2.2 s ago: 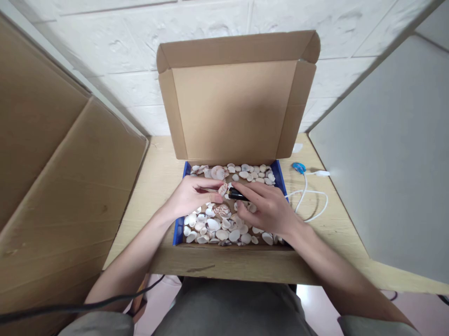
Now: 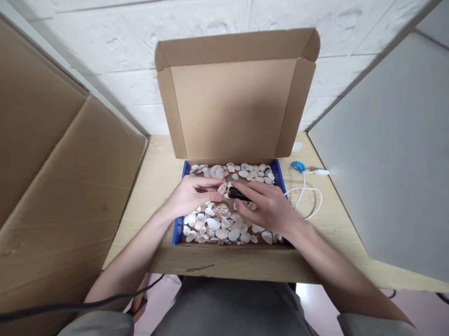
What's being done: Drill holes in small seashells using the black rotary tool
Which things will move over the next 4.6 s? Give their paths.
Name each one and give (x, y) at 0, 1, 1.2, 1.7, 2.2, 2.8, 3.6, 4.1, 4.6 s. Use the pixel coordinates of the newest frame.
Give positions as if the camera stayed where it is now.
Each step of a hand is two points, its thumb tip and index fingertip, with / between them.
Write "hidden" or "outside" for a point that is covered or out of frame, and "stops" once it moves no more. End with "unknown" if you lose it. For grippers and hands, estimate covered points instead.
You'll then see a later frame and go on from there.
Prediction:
black rotary tool: (243, 194) (247, 187) (247, 185) (246, 188) (246, 190) stops
pink speckled seashell: (222, 189) (214, 174) (214, 174) (214, 177) (214, 178) (214, 181) (222, 187) (221, 187) (218, 181)
left hand: (225, 197)/(228, 183) (216, 177)/(221, 167) (215, 176)/(222, 167) (217, 179)/(223, 174) (218, 182)/(222, 174) (220, 185)/(223, 176) (226, 197)/(227, 184) (226, 199)/(225, 185) (223, 190)/(220, 178)
right hand: (237, 199)/(232, 184) (240, 190)/(237, 177) (240, 189)/(238, 172) (239, 191)/(237, 176) (238, 194)/(236, 178) (238, 194)/(237, 180) (233, 199)/(232, 184) (231, 202)/(232, 186) (234, 196)/(234, 181)

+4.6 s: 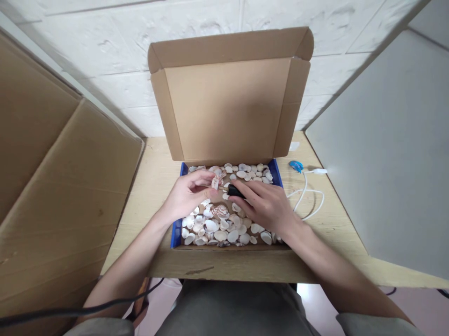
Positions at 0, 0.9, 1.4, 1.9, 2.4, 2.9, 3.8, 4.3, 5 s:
black rotary tool: (241, 193) (250, 182) (250, 182) (250, 183) (247, 190) (250, 186) (241, 194) (241, 194) (256, 178)
pink speckled seashell: (215, 183) (211, 177) (211, 178) (212, 181) (212, 182) (213, 183) (220, 188) (221, 188) (225, 200)
left hand: (220, 191)/(218, 179) (215, 181)/(218, 168) (215, 182)/(220, 173) (216, 185)/(220, 173) (217, 185)/(219, 173) (217, 187)/(219, 173) (223, 198)/(225, 184) (223, 198)/(223, 183) (224, 207)/(230, 200)
right hand: (232, 197)/(232, 182) (242, 187)/(238, 174) (243, 186)/(237, 175) (248, 186)/(238, 177) (239, 194)/(238, 182) (241, 191)/(236, 179) (232, 199)/(231, 184) (231, 200)/(230, 185) (251, 177)/(248, 168)

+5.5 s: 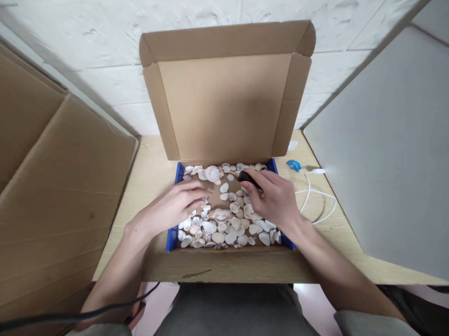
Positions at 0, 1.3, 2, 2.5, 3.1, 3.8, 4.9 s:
black rotary tool: (251, 181) (248, 185) (248, 186) (248, 188) (245, 191) (246, 189) (245, 186)
small pale seashell: hidden hidden hidden (201, 175) (203, 181) (211, 184) (210, 187)
left hand: (207, 201)/(215, 198) (197, 197)/(211, 198) (207, 188)/(206, 192) (199, 184)/(205, 182) (206, 187)/(210, 177) (213, 192)/(221, 176) (210, 189)/(219, 176)
right hand: (245, 182)/(243, 172) (242, 184)/(239, 175) (242, 185)/(239, 176) (240, 187)/(237, 177) (237, 192)/(234, 181) stops

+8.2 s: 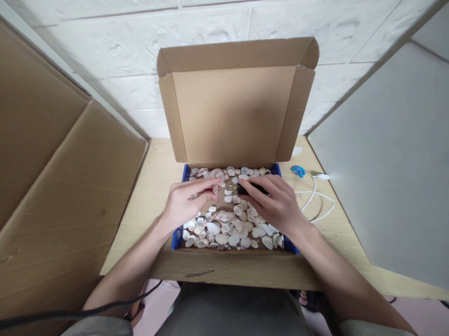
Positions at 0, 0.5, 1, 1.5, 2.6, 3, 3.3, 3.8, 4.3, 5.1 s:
black rotary tool: (252, 189) (250, 193) (250, 190) (251, 194) (251, 197) (251, 202) (251, 193) (247, 171) (246, 183) (240, 166)
small pale seashell: (215, 189) (216, 190) (216, 188) (217, 190) (217, 192) (220, 195) (217, 189) (215, 168) (223, 179) (219, 163)
left hand: (213, 189)/(223, 180) (214, 191)/(223, 180) (215, 190)/(222, 178) (214, 192)/(223, 180) (214, 192)/(226, 182) (214, 194)/(229, 186) (213, 192)/(223, 180) (220, 174)/(222, 158) (224, 184)/(227, 169) (223, 171)/(222, 154)
right hand: (243, 194)/(239, 183) (242, 197)/(238, 185) (243, 195)/(237, 183) (243, 198)/(239, 185) (243, 200)/(241, 191) (244, 202)/(243, 197) (241, 199)/(239, 186) (238, 175)/(235, 162) (239, 189)/(237, 176) (234, 170)/(234, 162)

